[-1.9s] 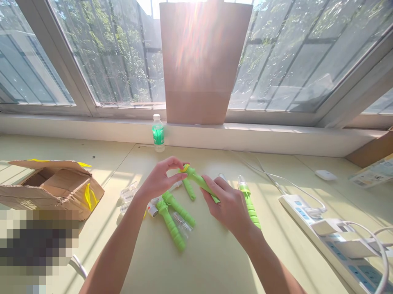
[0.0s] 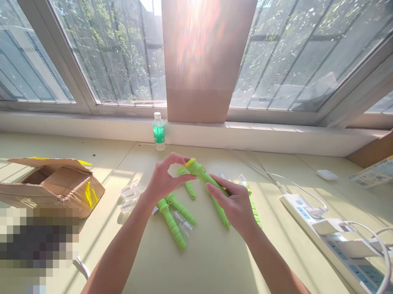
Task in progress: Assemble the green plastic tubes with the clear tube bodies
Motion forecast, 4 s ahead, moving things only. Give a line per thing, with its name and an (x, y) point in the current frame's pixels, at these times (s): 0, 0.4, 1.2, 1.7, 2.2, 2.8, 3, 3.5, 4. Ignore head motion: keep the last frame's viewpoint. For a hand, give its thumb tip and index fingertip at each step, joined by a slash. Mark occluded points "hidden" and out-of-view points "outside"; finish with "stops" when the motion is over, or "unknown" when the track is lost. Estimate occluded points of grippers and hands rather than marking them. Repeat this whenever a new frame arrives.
green plastic tube handle: (208, 179) (208, 179) (208, 178) (210, 180) (210, 180) (211, 181) (212, 182) (215, 187) (213, 185)
yellow plastic ring: (190, 163) (192, 161) (193, 161) (196, 163) (197, 162) (199, 163) (200, 163) (202, 164) (201, 166)
left hand: (197, 177)/(185, 167) (198, 175)/(187, 164) (200, 174)/(191, 164) (203, 176)/(190, 168) (205, 178)/(191, 168) (202, 175)/(193, 169) stops
right hand: (208, 185)/(202, 182) (209, 183)/(203, 184) (210, 182)/(207, 189) (206, 186)/(204, 181) (205, 183)/(201, 182) (207, 183)/(207, 183) (209, 183)/(212, 184) (215, 178)/(209, 191) (208, 182)/(206, 183)

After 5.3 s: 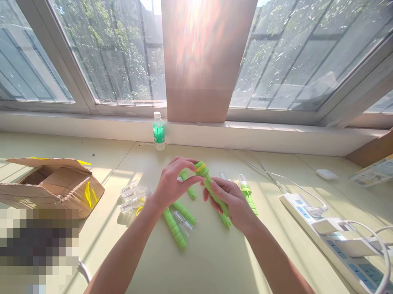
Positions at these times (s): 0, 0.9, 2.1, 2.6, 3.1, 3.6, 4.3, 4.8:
right hand: (210, 182)/(206, 195) (207, 182)/(204, 188) (214, 180)/(205, 189) (210, 185)/(215, 189) (214, 181)/(203, 189) (212, 183)/(211, 185) (213, 183)/(214, 188) (210, 186)/(210, 185)

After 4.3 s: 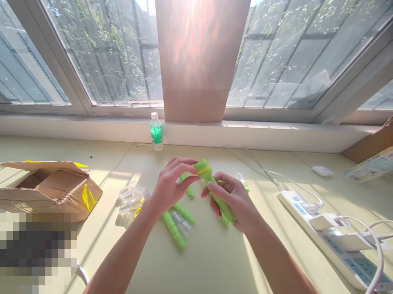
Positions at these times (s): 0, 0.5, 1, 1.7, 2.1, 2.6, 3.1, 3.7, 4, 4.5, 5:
left hand: (198, 177)/(198, 176) (200, 177)/(198, 174) (203, 180)/(199, 174) (201, 177)/(200, 172) (199, 176)/(197, 173) (200, 179)/(199, 171) (193, 168)/(192, 168) (185, 160)/(187, 162) (185, 163)/(185, 164) (186, 164)/(187, 164) (195, 168)/(191, 149)
right hand: (208, 182)/(210, 187) (206, 185)/(207, 184) (211, 179)/(206, 186) (204, 183)/(204, 183) (206, 182)/(203, 182) (206, 185)/(208, 182) (218, 175)/(202, 180) (215, 176)/(200, 181) (214, 177)/(200, 181) (215, 177)/(200, 181) (211, 184)/(196, 189)

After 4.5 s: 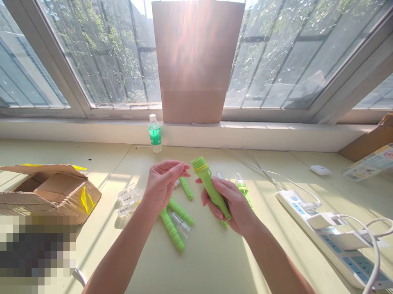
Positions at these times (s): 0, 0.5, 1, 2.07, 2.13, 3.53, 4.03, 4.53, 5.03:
green plastic tube handle: (211, 189) (209, 194) (211, 188) (210, 189) (209, 189) (203, 185) (203, 191) (206, 182) (206, 182)
yellow plastic ring: (201, 168) (197, 177) (201, 169) (200, 171) (199, 171) (192, 177) (191, 179) (199, 172) (199, 171)
white insert with red button: (177, 183) (177, 183) (177, 183) (177, 183) (175, 182) (178, 167) (180, 170) (184, 158) (187, 157)
left hand: (183, 165)/(184, 166) (191, 170)/(188, 151) (184, 161)/(182, 161) (179, 183)/(179, 173) (178, 184)/(177, 181) (172, 158)/(167, 154) (179, 165)/(174, 154) (175, 155)/(174, 147) (164, 170)/(158, 171)
right hand: (212, 177)/(197, 182) (208, 185)/(193, 190) (211, 180)/(199, 183) (209, 180)/(198, 185) (209, 180)/(198, 184) (200, 189)/(195, 180) (201, 185)/(195, 195) (200, 185)/(197, 183) (202, 185)/(199, 183)

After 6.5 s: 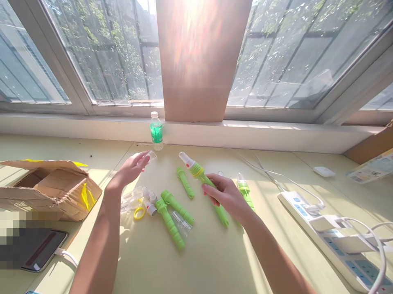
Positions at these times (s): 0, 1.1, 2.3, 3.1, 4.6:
green plastic tube handle: (206, 181) (209, 185) (205, 184) (200, 189) (194, 186)
yellow plastic ring: (199, 172) (197, 179) (193, 179) (189, 184) (184, 181)
white insert with red button: (186, 160) (185, 174) (182, 174) (180, 179) (176, 179)
clear plastic tube body: (148, 157) (179, 172) (178, 172) (178, 178) (174, 178)
left hand: (151, 158)/(151, 154) (185, 175)/(183, 158) (183, 166)/(180, 159) (181, 161)/(178, 164) (173, 155)/(174, 170)
right hand: (202, 185)/(198, 184) (210, 191)/(208, 185) (204, 188)/(199, 187) (200, 191)/(195, 193) (198, 190)/(193, 181)

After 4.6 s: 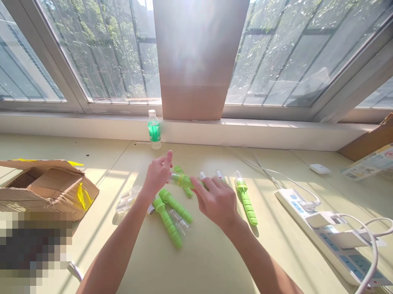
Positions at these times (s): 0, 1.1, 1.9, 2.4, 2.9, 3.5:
green plastic tube handle: (192, 185) (182, 197) (188, 194) (219, 184) (218, 198) (210, 190)
yellow plastic ring: (182, 180) (175, 189) (180, 188) (213, 177) (210, 184) hidden
white insert with red button: (174, 177) (170, 181) (174, 181) (208, 170) (205, 177) (200, 178)
clear plastic tube body: (172, 176) (169, 180) (173, 180) (207, 169) (205, 175) (199, 176)
green tube with clear cap: (217, 210) (217, 210) (217, 210) (217, 210) (206, 200) (201, 200)
left hand: (171, 153)/(172, 169) (177, 158)/(170, 161) (175, 154)/(170, 166) (181, 167)/(177, 169) (178, 176)/(176, 178) (175, 181)/(172, 179)
right hand: (196, 188)/(191, 180) (181, 198)/(184, 210) (182, 198)/(188, 208) (217, 184)/(215, 175) (216, 186)/(217, 181) (203, 186)/(199, 177)

